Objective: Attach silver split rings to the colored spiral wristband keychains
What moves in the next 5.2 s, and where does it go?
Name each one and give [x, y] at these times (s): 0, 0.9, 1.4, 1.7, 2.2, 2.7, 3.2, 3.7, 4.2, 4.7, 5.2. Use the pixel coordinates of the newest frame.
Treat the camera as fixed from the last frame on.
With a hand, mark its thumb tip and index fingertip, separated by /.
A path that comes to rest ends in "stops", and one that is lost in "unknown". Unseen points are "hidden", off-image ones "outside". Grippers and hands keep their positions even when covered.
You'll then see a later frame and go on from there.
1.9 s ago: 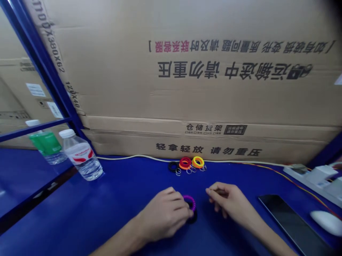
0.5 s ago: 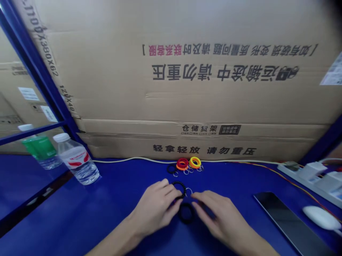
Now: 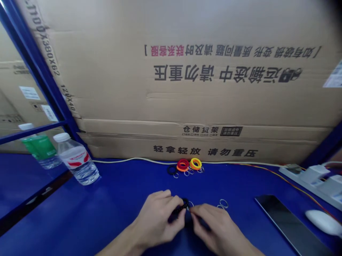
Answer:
black spiral wristband: [181, 205] [187, 204] [190, 212] [175, 192] [155, 197] [156, 201] stops
black spiral wristband: [172, 170] [172, 170] [172, 170] [172, 170] [172, 170] [172, 170] [178, 202] [183, 205] [187, 207] [190, 210] [188, 206]
silver split ring: [191, 206] [198, 204] [199, 201] [207, 211] [223, 221] hidden hidden hidden hidden hidden hidden
silver split ring: [176, 175] [176, 175] [176, 175] [176, 175] [176, 175] [176, 175] [186, 206] [193, 207] [197, 207] [199, 205] [198, 211]
left hand: [182, 212]/[184, 210] [187, 222]/[194, 219] [190, 229]/[196, 229] [177, 203]/[181, 200] [159, 205]/[158, 205] [171, 176]/[174, 172] [180, 209]/[181, 208] [185, 218]/[190, 214] [189, 226]/[194, 222] [195, 233]/[197, 234] [187, 224]/[192, 224]
right hand: [194, 218]/[187, 218] [198, 205]/[199, 214] [198, 198]/[209, 219] [206, 212]/[210, 212] [223, 214]/[230, 222] [215, 204]/[227, 215] [194, 218]/[185, 212] [192, 202]/[195, 216] [197, 203]/[196, 211] [199, 203]/[206, 224] [198, 208]/[203, 221]

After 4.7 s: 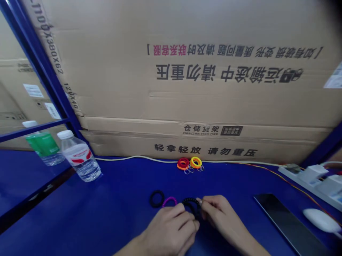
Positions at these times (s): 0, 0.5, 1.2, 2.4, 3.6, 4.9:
black spiral wristband: [191, 206] [188, 202] [157, 199] hidden hidden hidden
red spiral wristband: [183, 161] [183, 161] [183, 161] [186, 162] [191, 206] [171, 203]
silver split ring: [199, 202] [198, 207] hidden hidden hidden [233, 232]
silver split ring: hidden hidden hidden [193, 169] [202, 206] [229, 211]
left hand: [195, 227]/[197, 229] [187, 219]/[193, 219] [152, 206]/[160, 204] [188, 171]/[188, 169] [189, 221]/[195, 218] [177, 185]/[179, 185]
right hand: [199, 200]/[205, 220] [198, 205]/[203, 217] [234, 230]/[232, 223] [212, 195]/[213, 198] [199, 203]/[198, 210] [230, 200]/[235, 203]

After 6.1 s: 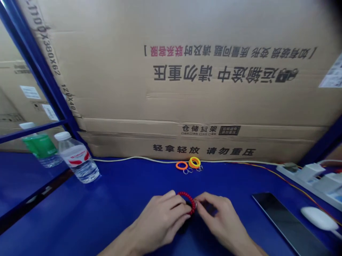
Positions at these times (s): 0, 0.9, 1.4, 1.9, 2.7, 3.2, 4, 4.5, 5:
red spiral wristband: [185, 203] [190, 220] [164, 200] [161, 194] stops
orange spiral wristband: [182, 166] [182, 166] [182, 166] [182, 166] [182, 203] [182, 201] [188, 208] [186, 205] [188, 208]
silver split ring: [196, 205] [204, 190] [236, 208] [234, 212] stops
silver split ring: [185, 171] [185, 171] [185, 171] [185, 171] [191, 209] [190, 209] [198, 208] [202, 200] [206, 193]
left hand: [187, 216]/[192, 214] [191, 232]/[196, 231] [168, 210]/[170, 208] [179, 175]/[181, 171] [184, 214]/[186, 215] [182, 213]/[187, 210] [187, 223]/[193, 221] [186, 220]/[193, 217] [186, 223]/[193, 222]
right hand: [196, 203]/[194, 210] [203, 189]/[205, 204] [239, 210]/[236, 204] [229, 189]/[234, 194] [193, 213]/[187, 221] [193, 205]/[190, 204] [198, 209]/[202, 223] [197, 210]/[197, 220] [201, 188]/[203, 202]

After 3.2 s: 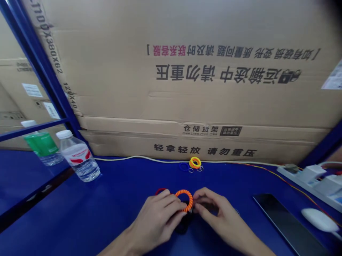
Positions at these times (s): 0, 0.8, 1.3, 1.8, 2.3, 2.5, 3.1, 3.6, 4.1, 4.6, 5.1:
orange spiral wristband: [183, 201] [189, 208] [187, 205] [190, 208] [146, 204] [151, 215] stops
yellow spiral wristband: [195, 161] [195, 161] [195, 161] [195, 161] [195, 161] [195, 161] [195, 161] [198, 162] [189, 191] [187, 196] [188, 196]
silver split ring: [192, 209] [199, 208] [203, 200] [207, 193] [226, 199] [225, 191] hidden hidden hidden hidden hidden
silver split ring: hidden hidden hidden hidden hidden hidden hidden [203, 168] [198, 202] [197, 200] hidden
left hand: [183, 213]/[188, 210] [189, 223]/[194, 221] [188, 220]/[194, 217] [188, 223]/[195, 222] [146, 215]/[146, 210] [158, 214]/[156, 213] [192, 173]/[193, 170] [202, 169]/[198, 169] [193, 202]/[194, 201] [190, 210]/[195, 207] [189, 208]/[193, 204]
right hand: [195, 205]/[191, 203] [199, 209]/[203, 223] [199, 210]/[199, 220] [202, 188]/[205, 202] [223, 199]/[231, 198] [225, 189]/[226, 192] [239, 199]/[230, 198] [223, 181]/[219, 181] [202, 204]/[193, 203] [199, 199]/[200, 206] [202, 202]/[195, 198]

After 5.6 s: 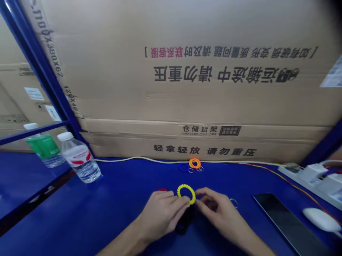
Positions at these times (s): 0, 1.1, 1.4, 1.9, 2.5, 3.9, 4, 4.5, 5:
yellow spiral wristband: [186, 195] [188, 196] [151, 204] [150, 216] stops
orange spiral wristband: [194, 163] [194, 163] [194, 163] [194, 163] [196, 163] [193, 180] [194, 177] [192, 178] [184, 167]
yellow spiral wristband: hidden hidden [195, 166] [195, 166] hidden [199, 187] [200, 185] [199, 186] [201, 179]
silver split ring: hidden [212, 189] [219, 193] [223, 189] hidden hidden hidden hidden hidden
silver split ring: hidden hidden hidden hidden [200, 169] [203, 183] [202, 181] [197, 174] [192, 167]
left hand: [187, 206]/[191, 202] [185, 207]/[189, 206] [152, 210]/[155, 214] [153, 214]/[158, 212] [194, 169]/[194, 163] [197, 179]/[196, 182] [197, 179]/[195, 181] [196, 182]/[194, 184] [189, 173]/[187, 174]
right hand: [197, 201]/[192, 201] [207, 186]/[208, 194] [217, 191]/[221, 191] [223, 189]/[221, 189] [217, 190]/[216, 195] [202, 187]/[202, 189] [203, 186]/[203, 191] [204, 184]/[199, 182] [206, 182]/[203, 174]

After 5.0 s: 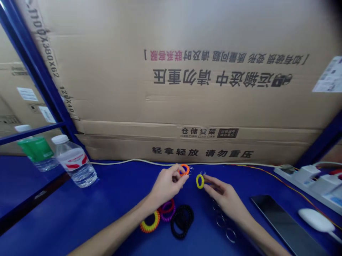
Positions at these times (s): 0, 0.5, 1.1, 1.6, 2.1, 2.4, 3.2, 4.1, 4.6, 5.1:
orange spiral wristband: [183, 170] [193, 181] [198, 187] [196, 206] [195, 206] [186, 201] [148, 222] [152, 228] stops
yellow spiral wristband: [200, 181] [201, 172] [201, 172] [201, 172] [201, 172] [201, 172] [201, 172] [203, 173] [190, 191] [185, 204]
silver split ring: [191, 170] [202, 184] [203, 193] [204, 201] [204, 198] [201, 200] [204, 232] [221, 233] hidden hidden
silver split ring: [203, 175] [209, 177] [209, 177] [209, 177] [209, 177] [209, 177] [209, 177] [209, 177] [200, 197] [195, 204]
left hand: [188, 176]/[186, 177] [194, 193]/[194, 192] [195, 198]/[195, 197] [187, 217]/[192, 217] [187, 218]/[191, 218] [177, 205]/[183, 207] [140, 213]/[150, 217] [203, 178]/[203, 175] [189, 201]/[191, 200] [187, 214]/[191, 213]
right hand: [206, 185]/[202, 177] [206, 190]/[201, 188] [205, 190]/[201, 187] [201, 201]/[201, 215] [200, 196]/[208, 218] [197, 196]/[202, 214] [210, 234]/[205, 226] [214, 200]/[218, 207] [205, 203]/[196, 204] [195, 200]/[197, 213]

